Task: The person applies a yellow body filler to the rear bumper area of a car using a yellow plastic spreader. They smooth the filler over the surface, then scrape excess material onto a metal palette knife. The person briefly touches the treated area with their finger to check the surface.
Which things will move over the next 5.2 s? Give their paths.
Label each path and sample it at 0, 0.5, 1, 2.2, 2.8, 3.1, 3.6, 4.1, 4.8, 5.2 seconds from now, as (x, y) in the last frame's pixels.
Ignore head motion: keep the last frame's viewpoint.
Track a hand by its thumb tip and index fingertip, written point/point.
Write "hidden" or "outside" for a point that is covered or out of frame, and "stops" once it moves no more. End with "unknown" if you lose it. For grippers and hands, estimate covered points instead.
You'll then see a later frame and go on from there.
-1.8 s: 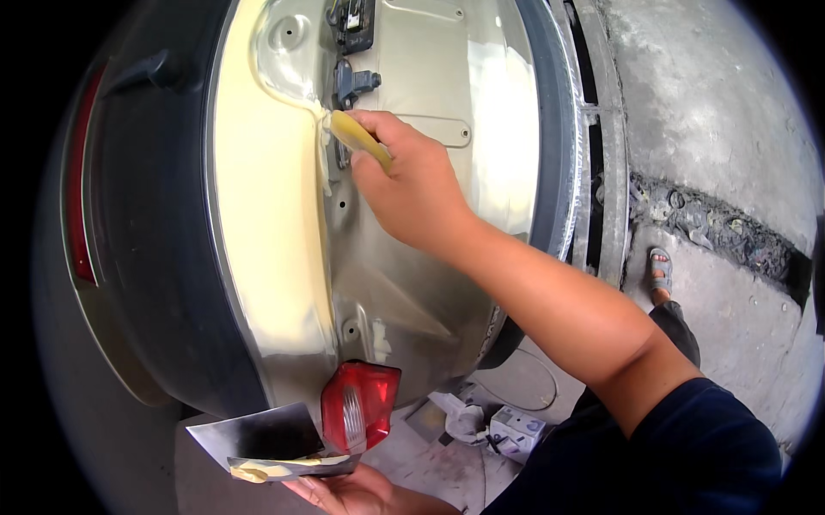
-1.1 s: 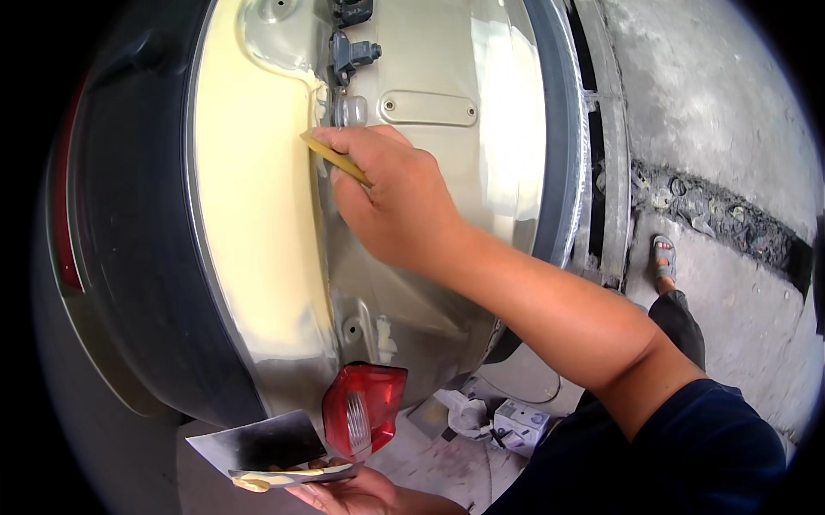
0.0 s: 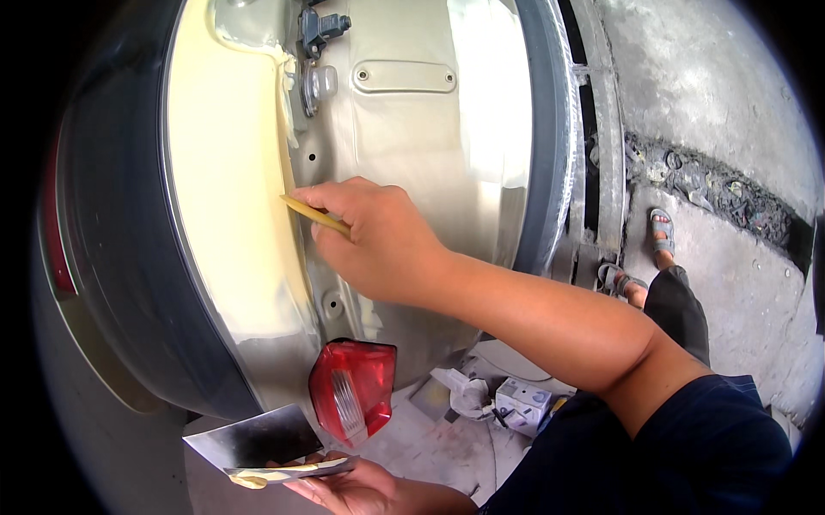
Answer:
yellow plastic spreader: (316, 215) (322, 269) (327, 293) (332, 275) (350, 322) (329, 288) (351, 293) (338, 309) (342, 288) (346, 261)
metal putty knives with filler: (264, 449) (270, 456) (273, 457) (280, 464) stops
left hand: (306, 483)/(276, 463) (312, 488)/(283, 467) (316, 490)/(285, 469) (322, 495)/(292, 475) stops
right hand: (325, 230)/(300, 196) (336, 281)/(306, 250) (340, 303)/(310, 276) (337, 288)/(325, 259) (365, 335)/(345, 313) (341, 302)/(327, 274) (354, 305)/(356, 273) (341, 317)/(345, 286) (346, 295)/(349, 267) (342, 270)/(347, 240)

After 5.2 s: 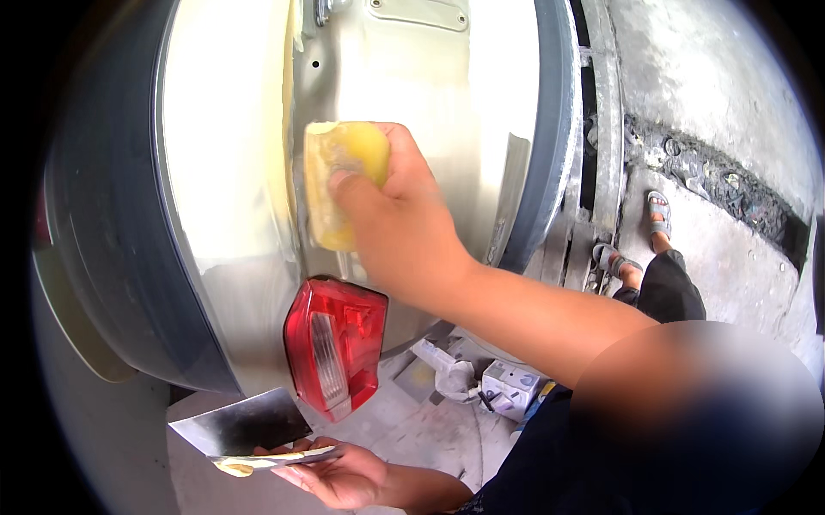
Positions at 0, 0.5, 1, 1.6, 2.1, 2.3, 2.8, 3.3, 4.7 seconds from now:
yellow plastic spreader: (340, 170) (309, 186) (319, 206) (367, 110) (295, 139) (293, 220) (331, 11) (290, 237) (273, 87)
metal putty knives with filler: (251, 434) (249, 430) (247, 434) (247, 431) (254, 434) (256, 433) (256, 428) (238, 413) (221, 409)
left hand: (296, 473)/(266, 452) (292, 470)/(264, 449) (288, 473)/(261, 452) (292, 472)/(261, 450) (296, 472)/(266, 447) (296, 470)/(267, 447) (292, 463)/(262, 436) (279, 455)/(247, 426) (265, 454)/(234, 425)
right hand: (335, 175)/(343, 151) (308, 204)/(319, 172) (318, 216)/(329, 185) (375, 128)/(363, 95) (336, 146)/(296, 130) (342, 217)/(299, 216) (354, 30)/(328, 6) (338, 226)/(292, 216) (315, 113)/(291, 83)

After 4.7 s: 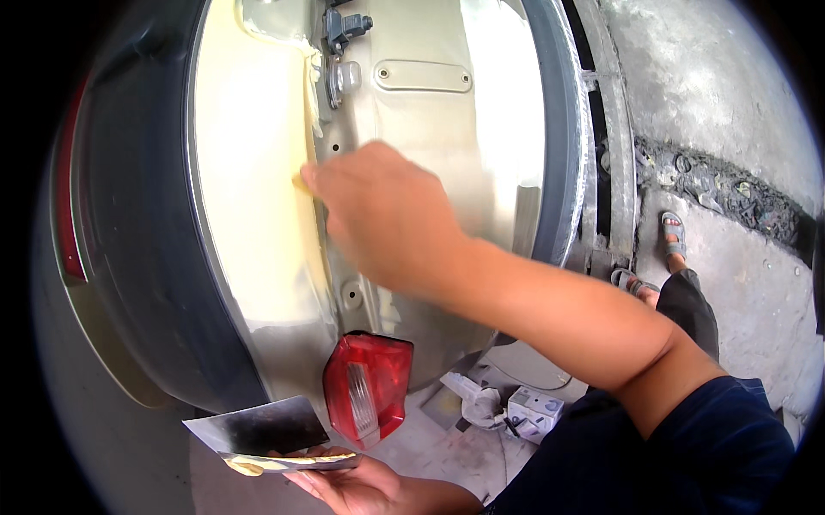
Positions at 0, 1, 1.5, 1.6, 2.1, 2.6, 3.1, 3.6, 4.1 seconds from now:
yellow plastic spreader: (302, 182) (395, 428) (390, 232) (372, 155) (326, 165) (395, 223) (370, 340) (390, 149) (324, 164)
metal putty knives with filler: (267, 439) (291, 403) (268, 421) (270, 426) (275, 421) (272, 394) (269, 385) (256, 425) (258, 427)
left hand: (305, 476)/(278, 452) (308, 445)/(295, 412) (300, 467)/(273, 436) (302, 468)/(275, 440) (304, 463)/(282, 436) (299, 435)/(269, 405) (313, 426)/(275, 389) (288, 458)/(260, 436) (287, 458)/(254, 440)
right hand: (342, 205)/(317, 177) (440, 441)/(412, 435) (415, 259)/(392, 223) (386, 175)/(368, 137) (357, 179)/(330, 154) (443, 229)/(399, 216) (419, 382)/(391, 377) (405, 165)/(382, 126) (363, 179)/(331, 155)

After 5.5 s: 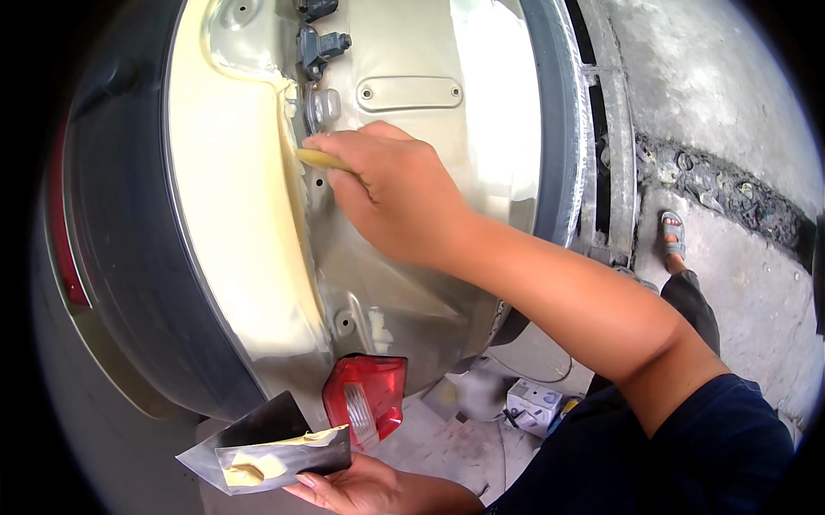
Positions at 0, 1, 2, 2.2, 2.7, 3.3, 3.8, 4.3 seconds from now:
yellow plastic spreader: (325, 160) (303, 186) (309, 109) (303, 147) (331, 146) (329, 138) (326, 174) (312, 132)
right hand: (351, 185)/(322, 161) (329, 199)/(302, 178) (324, 130)/(305, 104) (319, 161)/(293, 135) (342, 167)/(319, 138) (339, 157)/(314, 125) (337, 180)/(314, 153) (310, 148)/(320, 124)

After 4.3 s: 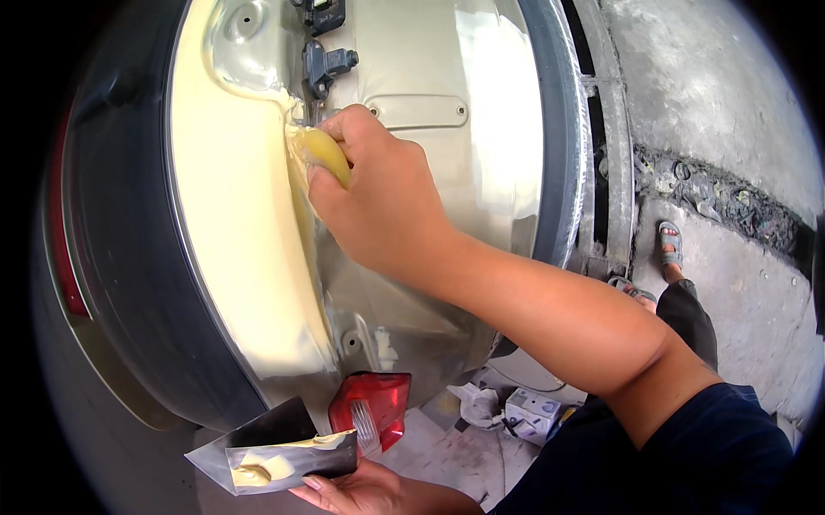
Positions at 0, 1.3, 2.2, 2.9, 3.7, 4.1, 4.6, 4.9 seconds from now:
yellow plastic spreader: (321, 154) (318, 152) (336, 163) (323, 317) (327, 353) (353, 407) (431, 369) (495, 313)
metal putty knives with filler: (275, 452) (276, 456) (279, 458) (287, 465) (296, 471) (295, 477) (289, 473) (282, 466)
right hand: (319, 172)/(329, 146) (325, 160)/(330, 141) (361, 179)/(350, 156) (364, 319)/(340, 311) (345, 364)/(332, 266) (367, 413)/(344, 336) (449, 368)/(417, 295) (501, 307)/(484, 270)

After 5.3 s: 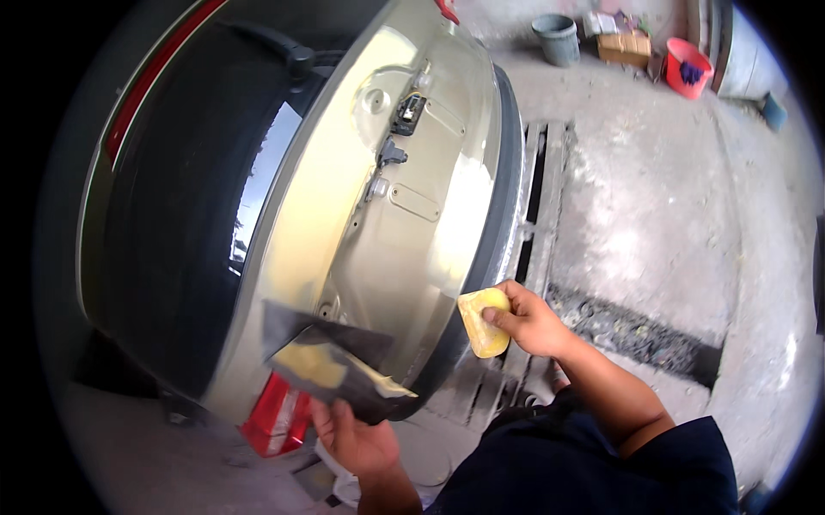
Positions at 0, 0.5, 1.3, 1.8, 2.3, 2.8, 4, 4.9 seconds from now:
yellow plastic spreader: (485, 322) (527, 416) (698, 479) (757, 447) (725, 439) (720, 452) (734, 434) (733, 435)
metal putty knives with filler: (333, 363) (444, 418) (656, 437) (713, 420) (711, 393) (704, 393) (705, 397) (669, 414)
left hand: (339, 406)/(320, 372) (430, 443)/(431, 406) (638, 464)/(648, 425) (699, 446)/(704, 407) (692, 430)/(700, 381) (691, 426)/(697, 378) (688, 436)/(693, 384) (653, 444)/(657, 399)
right hand: (486, 313)/(486, 306) (536, 418)/(532, 396) (704, 485)/(715, 459) (752, 463)/(764, 434) (729, 443)/(738, 418) (719, 456)/(730, 441) (740, 441)/(744, 418) (737, 452)/(749, 427)

